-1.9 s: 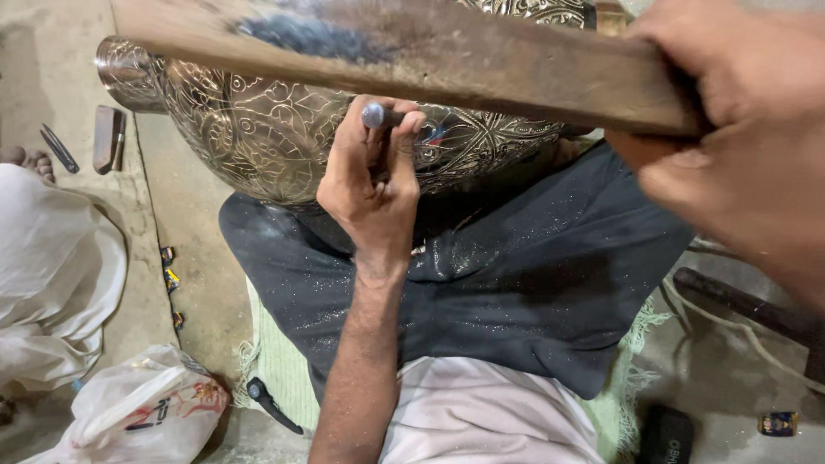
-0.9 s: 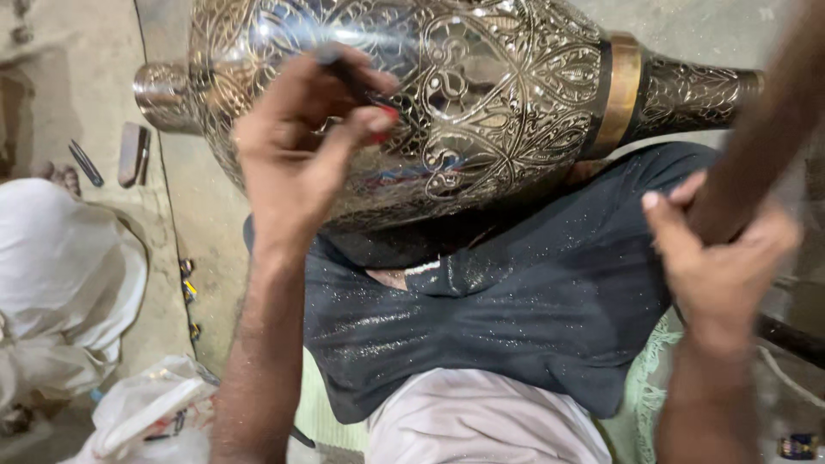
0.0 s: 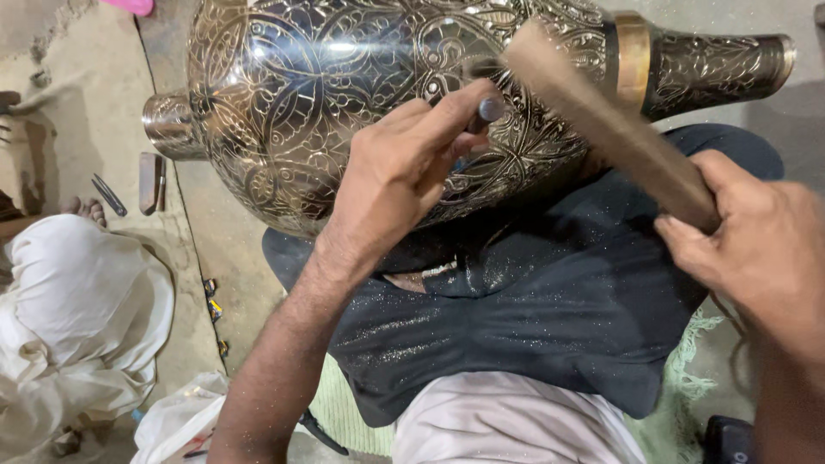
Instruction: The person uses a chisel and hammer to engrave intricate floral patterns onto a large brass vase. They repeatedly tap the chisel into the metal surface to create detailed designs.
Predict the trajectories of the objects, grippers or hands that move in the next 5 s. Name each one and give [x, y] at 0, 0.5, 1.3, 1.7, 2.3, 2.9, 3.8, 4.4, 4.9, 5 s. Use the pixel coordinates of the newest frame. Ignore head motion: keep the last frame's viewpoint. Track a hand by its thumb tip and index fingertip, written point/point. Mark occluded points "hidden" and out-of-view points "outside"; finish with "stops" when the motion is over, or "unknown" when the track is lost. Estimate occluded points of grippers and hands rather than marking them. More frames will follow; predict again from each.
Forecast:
wooden mallet stick: [616, 131] [715, 90] [651, 94] [705, 91] [559, 120] [731, 97] [697, 96] [525, 116] [514, 98] [717, 91]
metal chisel: [478, 121] [477, 115] [468, 119] [464, 122] [465, 132] [464, 123] [459, 117] [450, 122] stops
left hand: [469, 141]/[487, 85] [472, 144]/[473, 92] [468, 140]/[471, 98] [456, 141]/[466, 86] [468, 145]/[468, 98] [466, 143]/[464, 98] [453, 136]/[463, 90] [463, 132]/[460, 104] [460, 133]/[447, 118] [463, 135]/[451, 91]
right hand: [662, 223]/[685, 186] [681, 162]/[711, 114] [634, 175]/[647, 134] [675, 172]/[706, 167] [662, 184]/[666, 151] [629, 156]/[660, 132] [628, 171]/[652, 143] [616, 177]/[637, 152] [620, 167]/[641, 143] [603, 157]/[623, 151]

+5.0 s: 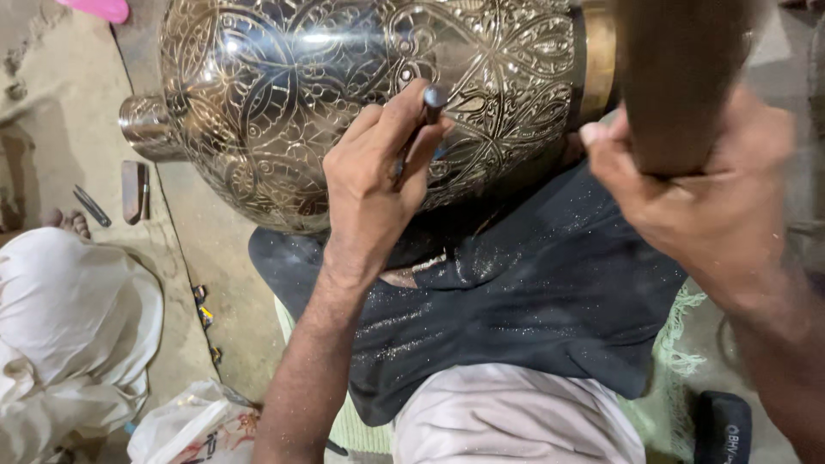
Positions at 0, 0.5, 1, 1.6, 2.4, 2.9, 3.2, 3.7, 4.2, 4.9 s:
wooden mallet stick: [681, 71] [662, 69] [674, 67] [486, 92] [468, 115] [466, 105] [442, 73] [434, 90] [432, 112] [647, 93]
metal chisel: [424, 115] [416, 117] [410, 124] [415, 128] [395, 155] [395, 141] [396, 132] [387, 139] [380, 160] [469, 91]
left hand: [441, 127]/[426, 84] [431, 123]/[415, 84] [431, 128]/[413, 95] [433, 132]/[419, 105] [423, 131]/[409, 112] [410, 123]/[403, 94] [419, 125]/[396, 90] [409, 128]/[391, 132] [404, 129]/[384, 107] [467, 126]/[503, 74]
right hand: [577, 142]/[596, 135] [558, 127]/[588, 104] [608, 127]/[644, 102] [596, 151]/[615, 111] [577, 150]/[598, 118] [579, 136]/[607, 115] [586, 142]/[604, 112] [575, 138]/[592, 102] [562, 139]/[585, 116] [579, 211]/[593, 182]

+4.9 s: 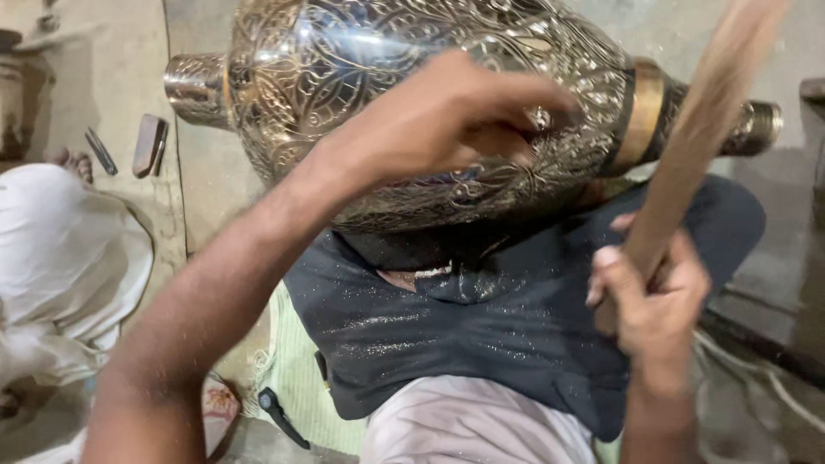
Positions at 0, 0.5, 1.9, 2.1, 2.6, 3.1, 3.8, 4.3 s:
wooden mallet stick: [690, 152] [600, 190] [660, 216] [607, 178] [666, 245] [613, 176] [629, 157] [595, 195]
metal chisel: [531, 119] [541, 183] [535, 173] [524, 152] [521, 153] [511, 158] [468, 101] [543, 157]
left hand: [521, 150]/[570, 110] [522, 179]/[563, 171] [513, 177]/[554, 155] [506, 169]/[546, 126] [510, 151]/[542, 126] [498, 152]/[528, 133] [495, 123]/[507, 92] [530, 171]/[558, 145]
right hand: [604, 249]/[621, 224] [555, 263]/[570, 249] [561, 257]/[580, 261] [571, 257]/[589, 244] [593, 245]/[633, 232] [574, 248]/[591, 242] [572, 248]/[621, 215] [585, 266]/[617, 231]

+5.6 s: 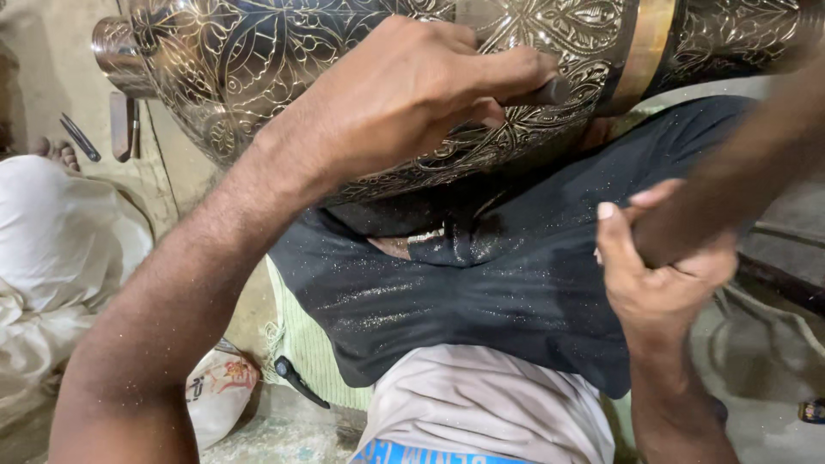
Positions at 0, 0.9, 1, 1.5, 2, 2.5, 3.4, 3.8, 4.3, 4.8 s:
wooden mallet stick: [741, 174] [617, 127] [753, 177] [752, 165] [766, 194] [716, 160] [783, 157] [651, 113] [756, 143] [779, 165]
metal chisel: [526, 95] [518, 95] [521, 98] [523, 94] [526, 94] [523, 87] [521, 93] [516, 89] stops
left hand: [500, 114]/[539, 73] [507, 109]/[525, 76] [501, 116]/[518, 76] [500, 99]/[531, 78] [505, 118]/[518, 81] [513, 117]/[539, 66] [503, 120]/[535, 70] [503, 101]/[533, 56] [502, 100]/[521, 62] [496, 110]/[520, 57]
right hand: [601, 204]/[630, 208] [603, 198]/[631, 199] [627, 197]/[656, 196] [634, 193]/[657, 200] [634, 205]/[661, 211] [608, 201]/[633, 204] [627, 186]/[657, 195] [616, 190]/[640, 186] [637, 179]/[664, 188] [629, 181]/[669, 183]

